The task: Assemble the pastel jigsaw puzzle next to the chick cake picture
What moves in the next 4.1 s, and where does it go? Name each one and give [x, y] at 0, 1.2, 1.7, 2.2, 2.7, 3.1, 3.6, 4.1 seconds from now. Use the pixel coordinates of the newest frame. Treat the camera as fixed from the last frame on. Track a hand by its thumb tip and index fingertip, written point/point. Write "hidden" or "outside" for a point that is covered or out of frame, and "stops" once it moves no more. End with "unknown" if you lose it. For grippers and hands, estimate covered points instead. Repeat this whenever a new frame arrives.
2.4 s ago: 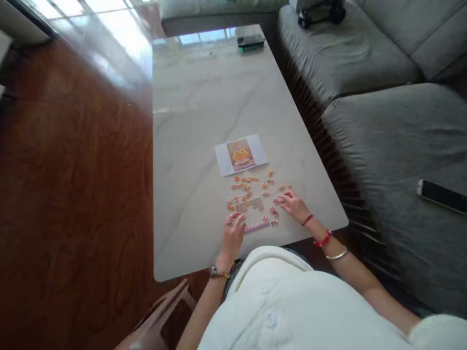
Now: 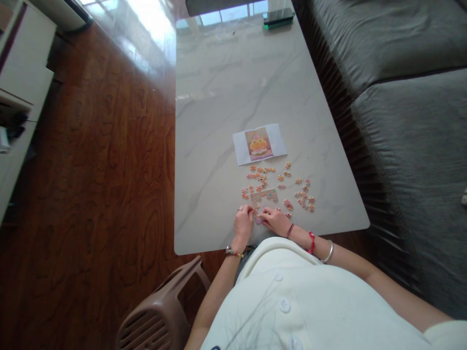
small pastel puzzle piece: [254, 210] [259, 209] [258, 208] [259, 209] [258, 206] [257, 207] [286, 198] hidden
right hand: [263, 222]/[260, 219] [262, 215]/[260, 212] [259, 212]/[260, 213] [264, 213]/[263, 212] [258, 215]/[259, 211] [258, 212]/[258, 211] [292, 198]/[292, 197] [287, 203]/[289, 202]

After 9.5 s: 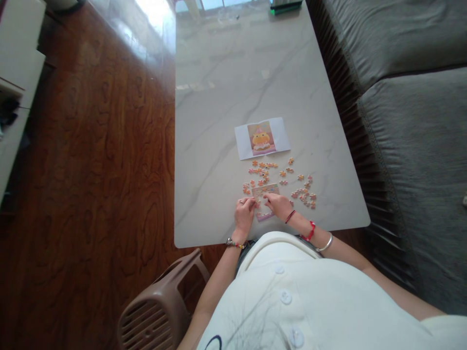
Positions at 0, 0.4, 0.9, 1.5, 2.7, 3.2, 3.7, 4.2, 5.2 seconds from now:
left hand: [255, 204]/[257, 203] [255, 204]/[256, 202] [255, 204]/[256, 202] [254, 204]/[256, 202] [255, 206]/[257, 203] [251, 204]/[254, 200] [248, 209]/[253, 205] [245, 208]/[248, 204] [243, 211]/[244, 205]
right hand: [265, 204]/[262, 200] [261, 207]/[258, 207] [259, 207]/[258, 207] [261, 210]/[256, 206] [260, 219]/[261, 215] [261, 219]/[260, 215] [261, 221]/[260, 216] [274, 211]/[270, 207] [312, 196]/[308, 195]

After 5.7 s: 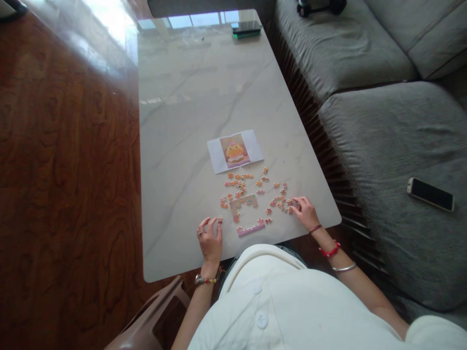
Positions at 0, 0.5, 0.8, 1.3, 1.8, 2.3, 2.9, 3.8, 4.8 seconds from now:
pink and orange puzzle piece: hidden hidden [289, 202] [287, 195] [269, 202] [237, 226] stops
left hand: [220, 226]/[217, 219] [219, 225]/[216, 218] [219, 226]/[218, 218] [223, 226]/[224, 219] [226, 231]/[227, 224] [235, 228]/[236, 227] [236, 227]/[237, 226] [235, 225]/[236, 226] [233, 229]/[238, 219]
right hand: [292, 207]/[292, 201] [291, 202]/[292, 202] [290, 203]/[288, 203] [288, 201]/[287, 199] [270, 206]/[269, 200] [239, 226]/[238, 224] [242, 224]/[241, 225] [241, 224]/[242, 227] [243, 235]/[244, 231]

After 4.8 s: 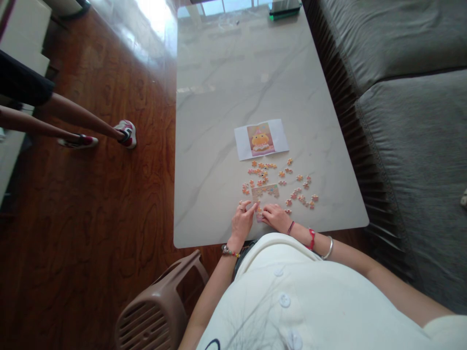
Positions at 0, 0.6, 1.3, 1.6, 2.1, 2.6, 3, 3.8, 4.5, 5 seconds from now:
left hand: [252, 213]/[258, 205] [250, 213]/[257, 204] [257, 210]/[257, 206] [255, 210]/[258, 203] [259, 223]/[262, 211] [254, 200]/[255, 191] [261, 198]/[265, 193] [286, 203]/[287, 202] [270, 194]/[272, 193] [281, 203]/[284, 199]
right hand: [261, 221]/[262, 217] [260, 220]/[261, 216] [263, 219]/[260, 215] [287, 214]/[283, 205] [290, 205]/[287, 201] [288, 201]/[286, 198] [293, 200]/[291, 196] [297, 201]/[295, 196] [295, 194]/[293, 193] [293, 190]/[291, 191]

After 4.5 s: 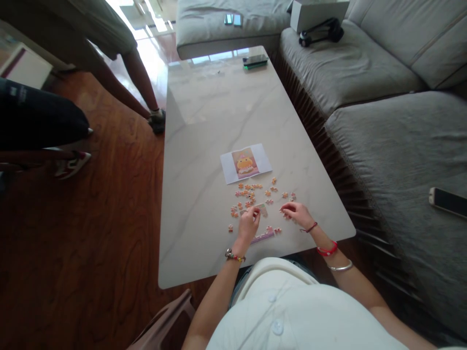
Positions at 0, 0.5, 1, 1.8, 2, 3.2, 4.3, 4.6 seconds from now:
left hand: [259, 214]/[261, 213] [271, 222]/[273, 218] [278, 228]/[278, 228] [279, 223]/[280, 223] [281, 223]/[284, 220] [267, 222]/[267, 222] [268, 231]/[268, 226] [268, 231]/[269, 228]
right hand: [283, 211]/[281, 211] [280, 208]/[279, 209] [299, 219]/[296, 217] [301, 223]/[300, 218] [300, 224]/[298, 220] [270, 224]/[268, 220] [272, 225]/[269, 228] [273, 228]/[269, 230]

